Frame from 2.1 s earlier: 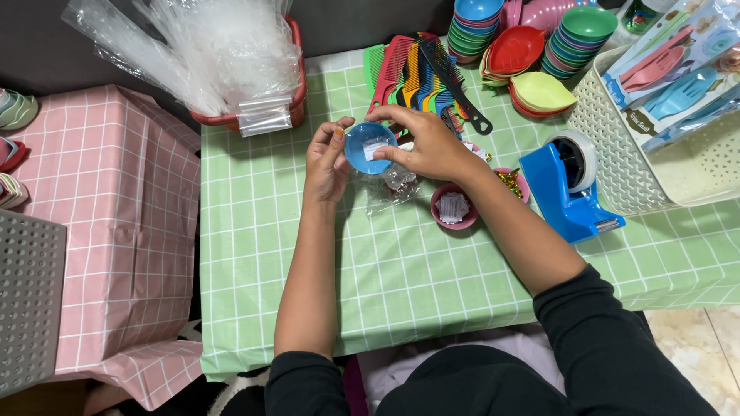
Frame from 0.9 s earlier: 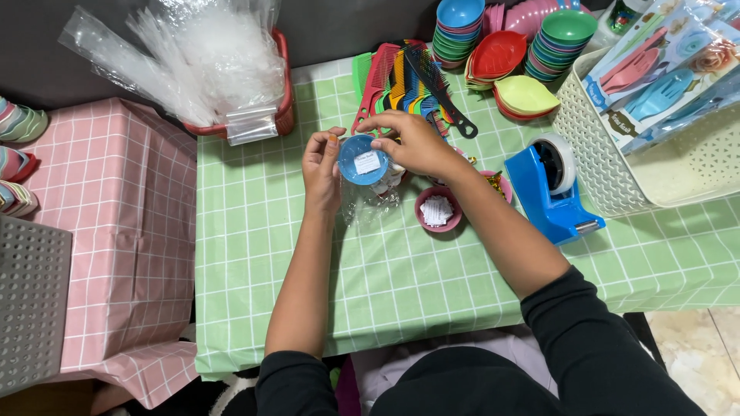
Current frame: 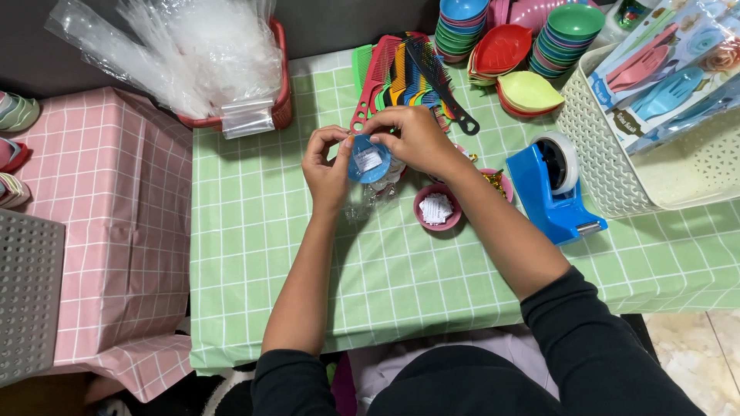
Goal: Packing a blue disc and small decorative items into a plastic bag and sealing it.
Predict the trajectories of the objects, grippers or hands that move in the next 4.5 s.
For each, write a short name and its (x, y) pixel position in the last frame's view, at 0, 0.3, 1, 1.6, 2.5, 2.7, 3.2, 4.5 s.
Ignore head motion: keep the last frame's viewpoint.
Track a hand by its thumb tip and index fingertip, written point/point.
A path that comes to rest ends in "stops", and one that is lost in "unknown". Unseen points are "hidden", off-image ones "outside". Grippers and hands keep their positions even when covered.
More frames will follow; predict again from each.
clear plastic bag: (370, 188) (367, 189) (367, 185) (373, 179) (370, 169) (371, 163) (365, 153) (364, 147)
left hand: (348, 134)/(345, 138) (341, 131)/(337, 135) (343, 134)/(339, 140) (345, 133)/(349, 120) (342, 135)/(343, 112) (343, 137)/(336, 115) (342, 133)/(345, 134) (331, 129)/(334, 130)
right hand: (371, 136)/(361, 131) (362, 140)/(357, 128) (358, 148)/(353, 133) (364, 122)/(363, 118) (368, 127)/(366, 123) (370, 131)/(368, 128) (365, 123)/(362, 123) (364, 123)/(360, 118)

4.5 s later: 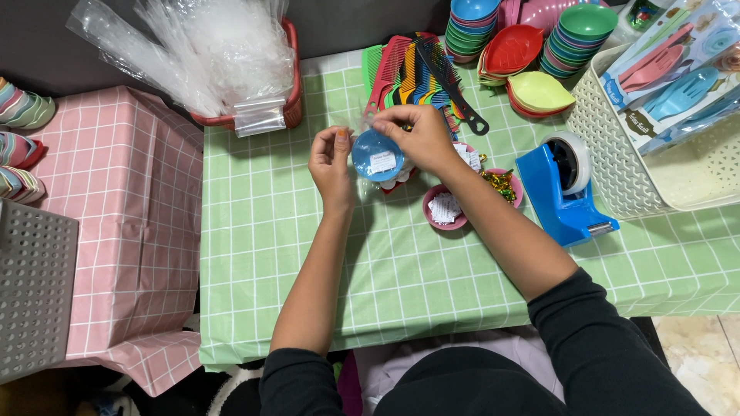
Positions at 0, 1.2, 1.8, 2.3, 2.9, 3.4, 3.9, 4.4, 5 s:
small blue bowl with white label: (377, 155) (381, 151) (376, 154) (377, 154) (377, 152) (383, 152) (385, 151) (407, 144) (466, 102)
clear plastic bag: (373, 146) (376, 139) (372, 137) (372, 138) (373, 140) (376, 139) (378, 136) (404, 125) (462, 75)
left hand: (342, 128)/(344, 129) (357, 132)/(360, 130) (357, 135)/(358, 126) (360, 133)/(363, 126) (353, 135)/(357, 128) (355, 137)/(358, 139) (354, 134)/(352, 123) (370, 142)/(368, 128) (457, 72)/(449, 52)
right hand: (375, 123)/(370, 117) (380, 108)/(390, 114) (383, 114)/(383, 97) (382, 115)/(396, 100) (377, 127)/(374, 125) (377, 122)/(372, 126) (379, 112)/(375, 116) (400, 101)/(401, 106) (479, 45)/(477, 56)

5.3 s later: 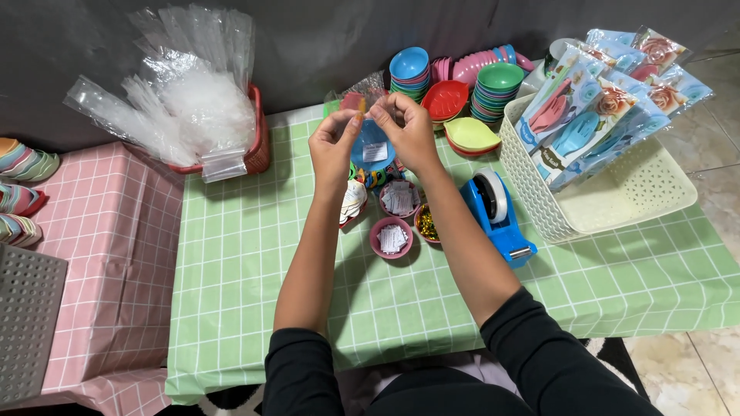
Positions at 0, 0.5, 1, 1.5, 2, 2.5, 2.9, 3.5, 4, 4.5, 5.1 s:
small blue bowl with white label: (372, 146) (370, 149) (372, 152) (369, 153) (363, 161) (359, 161) (363, 158) (364, 161) (362, 163) (360, 166) (370, 162)
clear plastic bag: (369, 121) (366, 127) (367, 130) (364, 133) (359, 138) (353, 142) (357, 140) (362, 142) (360, 144) (355, 148) (365, 143)
left hand: (360, 115)/(358, 109) (361, 119)/(357, 112) (365, 120)/(361, 113) (361, 119)/(359, 113) (361, 119)/(361, 115) (321, 111)/(344, 101) (332, 110)/(331, 106) (355, 115)/(354, 116) (359, 122)/(365, 117) (342, 115)/(343, 115) (356, 120)/(356, 122)
right hand: (370, 106)/(372, 112) (378, 103)/(364, 111) (376, 106)/(362, 114) (376, 108)/(361, 114) (365, 115)/(355, 120) (358, 124)/(363, 138) (364, 119)/(362, 130) (367, 115)/(365, 129) (364, 122)/(362, 129) (357, 128)/(359, 142) (372, 118)/(367, 130)

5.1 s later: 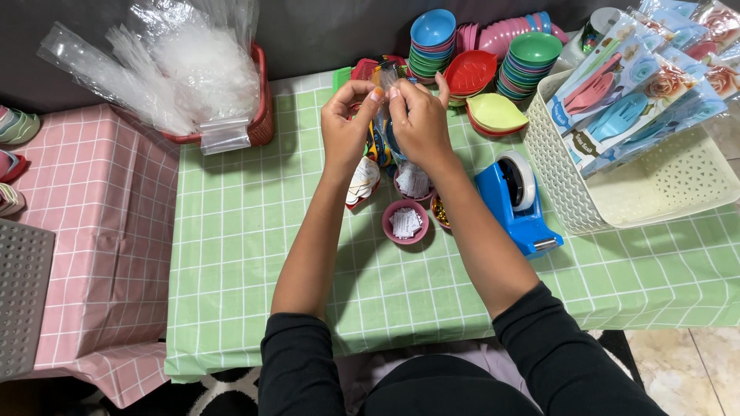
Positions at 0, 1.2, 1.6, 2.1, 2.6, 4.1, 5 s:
small blue bowl with white label: (391, 141) (386, 142) (389, 140) (394, 149) (402, 155) (386, 139) (393, 212)
clear plastic bag: (386, 119) (382, 122) (385, 122) (391, 133) (398, 142) (383, 130) (391, 204)
left hand: (378, 92)/(378, 94) (374, 97)/(373, 89) (372, 91)/(363, 62) (382, 113)/(400, 106) (396, 123)/(399, 126) (364, 111)/(377, 104) (383, 178)/(390, 181)
right hand: (396, 90)/(388, 104) (377, 107)/(373, 109) (380, 96)/(380, 105) (378, 102)/(364, 104) (370, 98)/(367, 108) (455, 203)/(449, 190) (456, 191)/(456, 193)

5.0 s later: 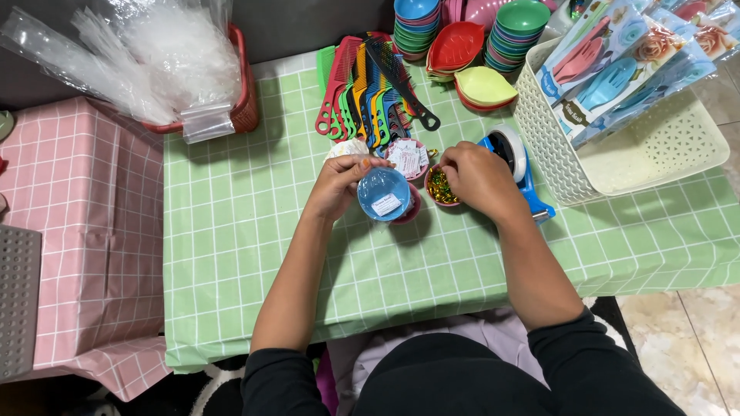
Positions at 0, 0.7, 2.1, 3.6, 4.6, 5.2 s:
small blue bowl with white label: (384, 193) (396, 204) (403, 208) (396, 204) (402, 210) (395, 210)
clear plastic bag: (382, 185) (391, 193) (399, 198) (396, 196) (399, 201) (397, 203)
gold twist tie: hidden (441, 169) (401, 180) (392, 173) (396, 184) (394, 184)
left hand: (372, 159)/(380, 161) (393, 173)/(399, 170) (398, 177)/(391, 176) (393, 169)/(388, 168) (400, 179)/(396, 171) (400, 183)/(395, 164)
right hand: (447, 169)/(446, 171) (453, 164)/(443, 166) (405, 183)/(407, 183) (395, 178)/(393, 169) (394, 188)/(401, 178) (392, 195)/(398, 182)

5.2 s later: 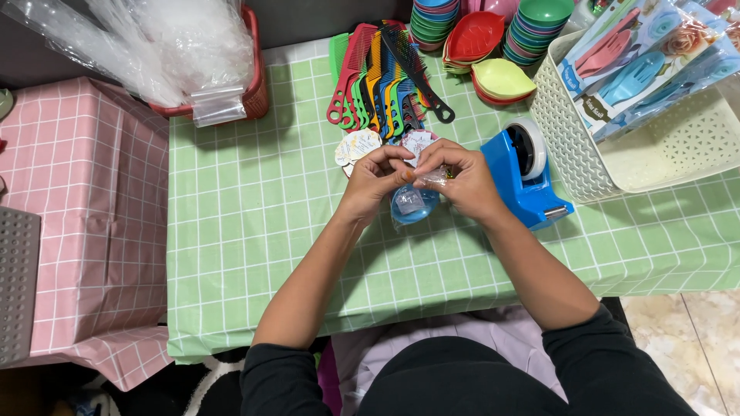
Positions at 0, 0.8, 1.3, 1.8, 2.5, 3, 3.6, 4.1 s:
small blue bowl with white label: (412, 202) (409, 192) (411, 194) (412, 192) (420, 192) (421, 192) (422, 192) (428, 197)
clear plastic bag: (414, 195) (413, 188) (413, 189) (415, 186) (424, 182) (425, 180) (425, 182) (428, 188)
gold twist tie: (412, 176) (411, 164) (412, 167) (410, 161) (420, 165) (421, 162) (425, 163) (434, 169)
left hand: (417, 175)/(412, 155) (402, 157)/(400, 145) (407, 167)/(407, 160) (407, 163)/(392, 155) (417, 173)/(414, 168) (415, 172)/(425, 161) (407, 172)/(424, 163) (418, 177)/(438, 171)
right hand: (410, 186)/(417, 173) (415, 167)/(424, 163) (414, 167)/(422, 168) (414, 163)/(419, 163) (419, 159)/(425, 154) (420, 159)/(427, 148) (426, 151)/(432, 142) (436, 147)/(440, 140)

